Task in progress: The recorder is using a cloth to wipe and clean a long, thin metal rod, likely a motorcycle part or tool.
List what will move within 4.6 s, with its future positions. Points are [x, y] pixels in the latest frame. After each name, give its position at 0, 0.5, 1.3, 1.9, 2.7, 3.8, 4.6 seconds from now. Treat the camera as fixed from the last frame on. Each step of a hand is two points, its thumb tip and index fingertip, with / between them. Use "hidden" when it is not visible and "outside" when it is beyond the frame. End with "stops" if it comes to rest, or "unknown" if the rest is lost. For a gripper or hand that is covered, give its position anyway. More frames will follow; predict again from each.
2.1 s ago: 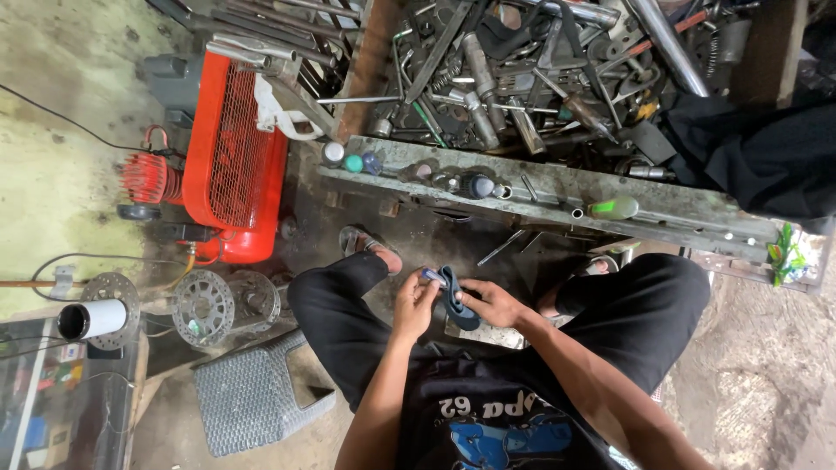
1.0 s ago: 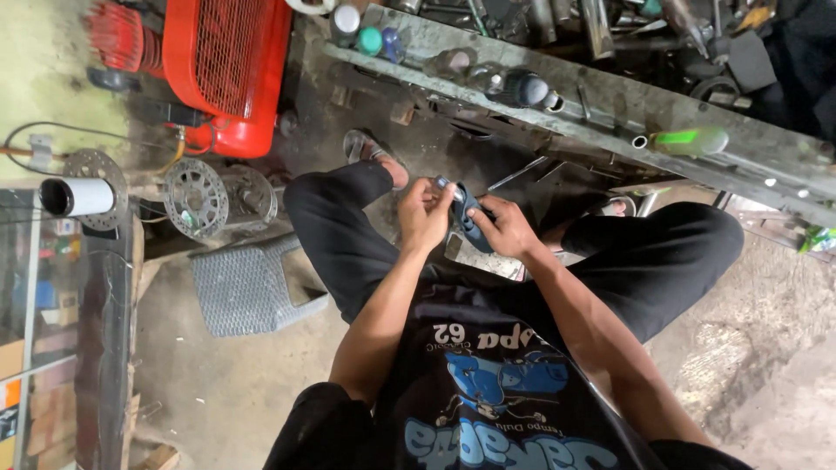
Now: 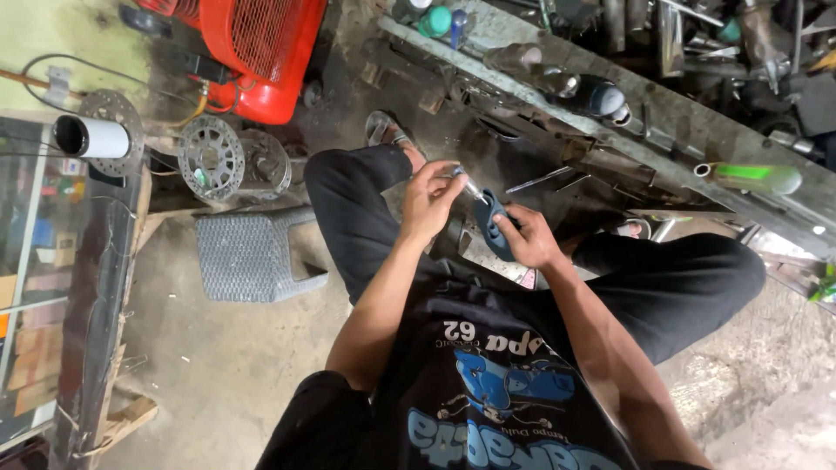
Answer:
long blue-handled screwdriver: [483, 200] [491, 207] [443, 193] [430, 169] [401, 155] [422, 146] [458, 156]
dark blue cloth: [495, 227] [493, 233] [480, 221] [486, 228] [500, 207] [488, 237] [488, 244]
left hand: [459, 177]/[453, 169] [483, 199]/[475, 189] [355, 135]/[346, 142] [452, 192]/[459, 180] [421, 166]/[424, 160] [449, 174]/[444, 165] [473, 195]/[471, 189]
right hand: [495, 219]/[495, 219] [496, 221]/[491, 221] [479, 222]/[486, 219] [485, 220]/[486, 219] [511, 204]/[502, 203] [483, 238]/[482, 223] [483, 246]/[482, 233]

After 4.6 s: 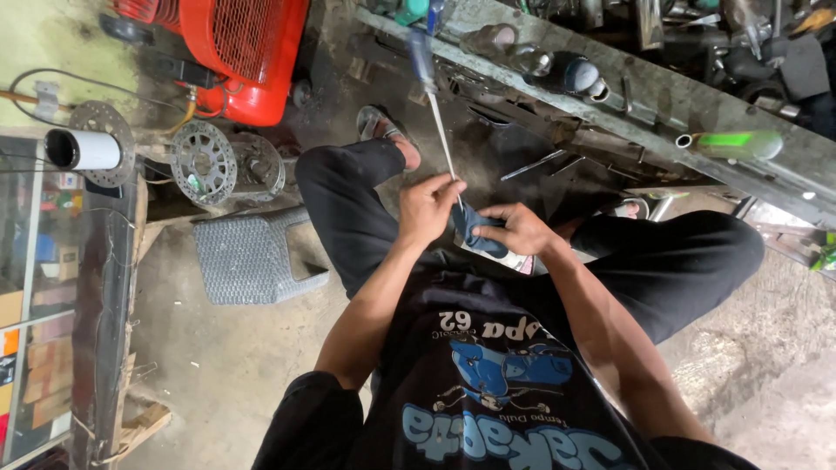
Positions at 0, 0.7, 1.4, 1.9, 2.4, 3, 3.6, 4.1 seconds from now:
long blue-handled screwdriver: [444, 144] [416, 161] [426, 198] [445, 205] [455, 234] [484, 227] [483, 208] [482, 213]
dark blue cloth: [479, 231] [477, 226] [482, 238] [466, 217] [446, 207] [485, 217] [501, 204] [486, 197]
left hand: [461, 182]/[459, 177] [449, 192]/[445, 185] [348, 142]/[354, 134] [429, 188]/[427, 179] [414, 202]/[414, 192] [450, 191]/[444, 187] [458, 178]/[462, 157] [450, 170]/[448, 162]
right hand: [475, 234]/[473, 220] [475, 235]/[469, 222] [480, 238]/[474, 226] [458, 217]/[454, 209] [446, 205]/[436, 202] [482, 210]/[485, 216] [496, 196]/[497, 201] [479, 194]/[486, 188]

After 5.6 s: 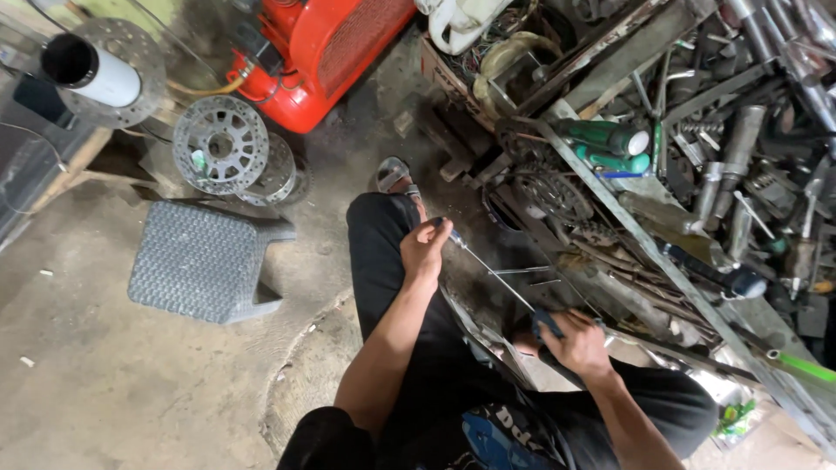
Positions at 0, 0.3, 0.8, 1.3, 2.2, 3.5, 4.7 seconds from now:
long blue-handled screwdriver: [499, 278] [502, 281] [476, 258] [481, 254] [477, 250] [487, 242] [479, 256]
dark blue cloth: [547, 332] [564, 359] [581, 330] [552, 326] [559, 315] [577, 316] [586, 319]
left hand: [449, 225]/[447, 221] [449, 222]/[446, 219] [432, 217]/[430, 211] [424, 210]/[429, 204] [414, 207]/[417, 199] [409, 207]/[416, 195] [406, 206]/[412, 191]
right hand: [545, 329]/[544, 327] [569, 356]/[576, 349] [580, 325]/[585, 318] [552, 318]/[555, 311] [558, 309]/[566, 313] [604, 305]/[590, 297] [596, 305]/[590, 304]

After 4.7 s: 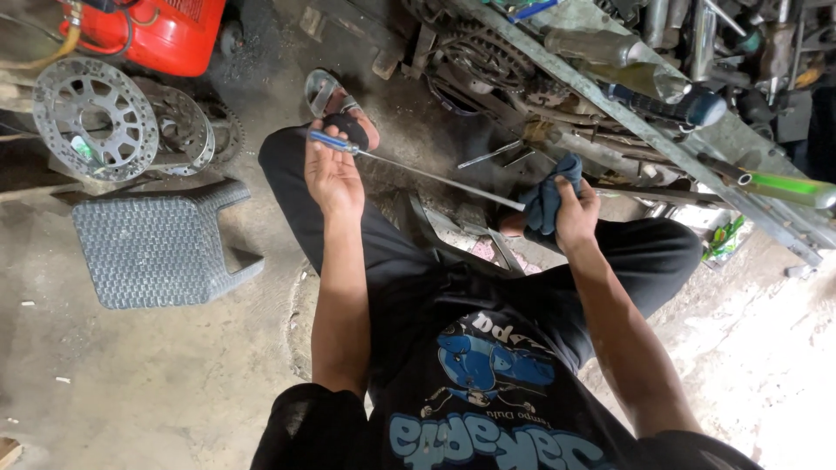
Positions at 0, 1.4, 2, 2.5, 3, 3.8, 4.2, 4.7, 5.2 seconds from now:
long blue-handled screwdriver: [418, 171] [410, 185] [408, 188] [409, 171] [422, 159] [430, 186] [433, 177] [411, 176] [326, 140]
dark blue cloth: [553, 197] [440, 201] [444, 225] [421, 199] [430, 188] [487, 238] [449, 205] [506, 252] [498, 248]
left hand: [313, 145]/[316, 123] [376, 149]/[377, 129] [348, 143]/[348, 123] [388, 143]/[377, 125] [406, 152]/[392, 118] [380, 148]/[368, 135] [412, 159]/[405, 136] [337, 136]/[339, 118] [334, 145]/[354, 156]
right hand: [559, 179]/[553, 179] [451, 186]/[457, 177] [444, 209]/[452, 206] [412, 190]/[421, 182] [419, 167]/[426, 169] [479, 226]/[485, 216] [437, 183]/[444, 195] [500, 245]/[502, 252] [487, 252]/[492, 238]

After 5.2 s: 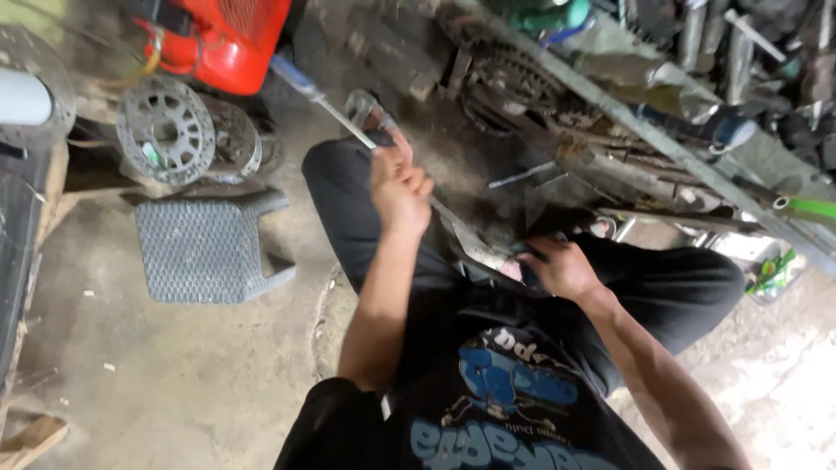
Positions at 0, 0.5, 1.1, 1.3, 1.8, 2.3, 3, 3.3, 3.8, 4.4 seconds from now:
long blue-handled screwdriver: [370, 145] [450, 199] [479, 230] [483, 228] [463, 219] [447, 218] [473, 207] [451, 182] [444, 172] [453, 159]
dark blue cloth: [529, 256] [504, 209] [522, 193] [519, 191] [569, 194] [555, 211] [489, 235] [486, 241] [483, 250] [483, 250]
left hand: [377, 150]/[395, 160] [442, 220]/[440, 236] [469, 242]/[463, 251] [469, 242]/[461, 254] [453, 227]/[432, 235] [467, 219]/[449, 227] [496, 219]/[493, 207] [476, 226]/[468, 212] [474, 215]/[471, 201] [480, 203]/[476, 191]
right hand: [518, 259]/[524, 246] [559, 185]/[518, 175] [564, 174]/[540, 168] [554, 176]/[535, 178] [604, 186]/[582, 179] [544, 213]/[534, 187] [490, 239]/[486, 224] [490, 233]/[487, 218] [485, 242]/[474, 229] [489, 229]/[469, 221]

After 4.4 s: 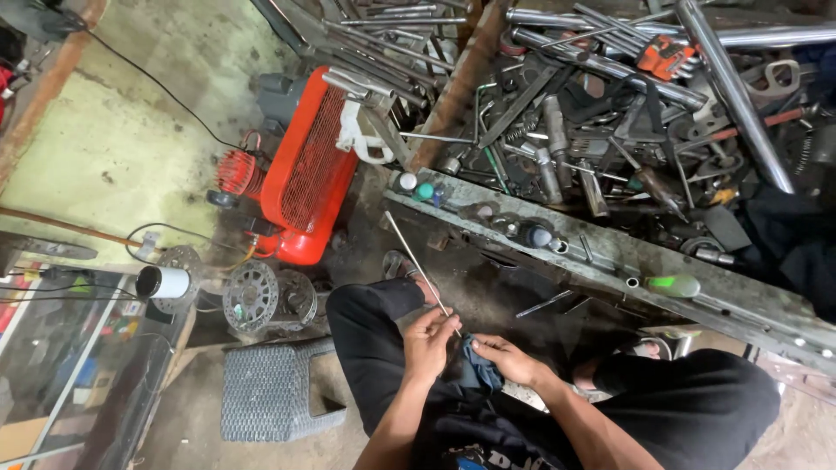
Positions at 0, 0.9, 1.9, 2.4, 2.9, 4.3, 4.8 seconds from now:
long blue-handled screwdriver: [432, 289] [428, 302] [421, 315] [412, 322] [417, 322] [404, 299] [408, 297]
dark blue cloth: [478, 364] [485, 360] [469, 349] [469, 355] [471, 357] [473, 351] [477, 353]
right hand: [476, 343]/[464, 340] [485, 340]/[480, 333] [463, 346]/[466, 344] [463, 353]/[464, 352] [466, 354]/[470, 340] stops

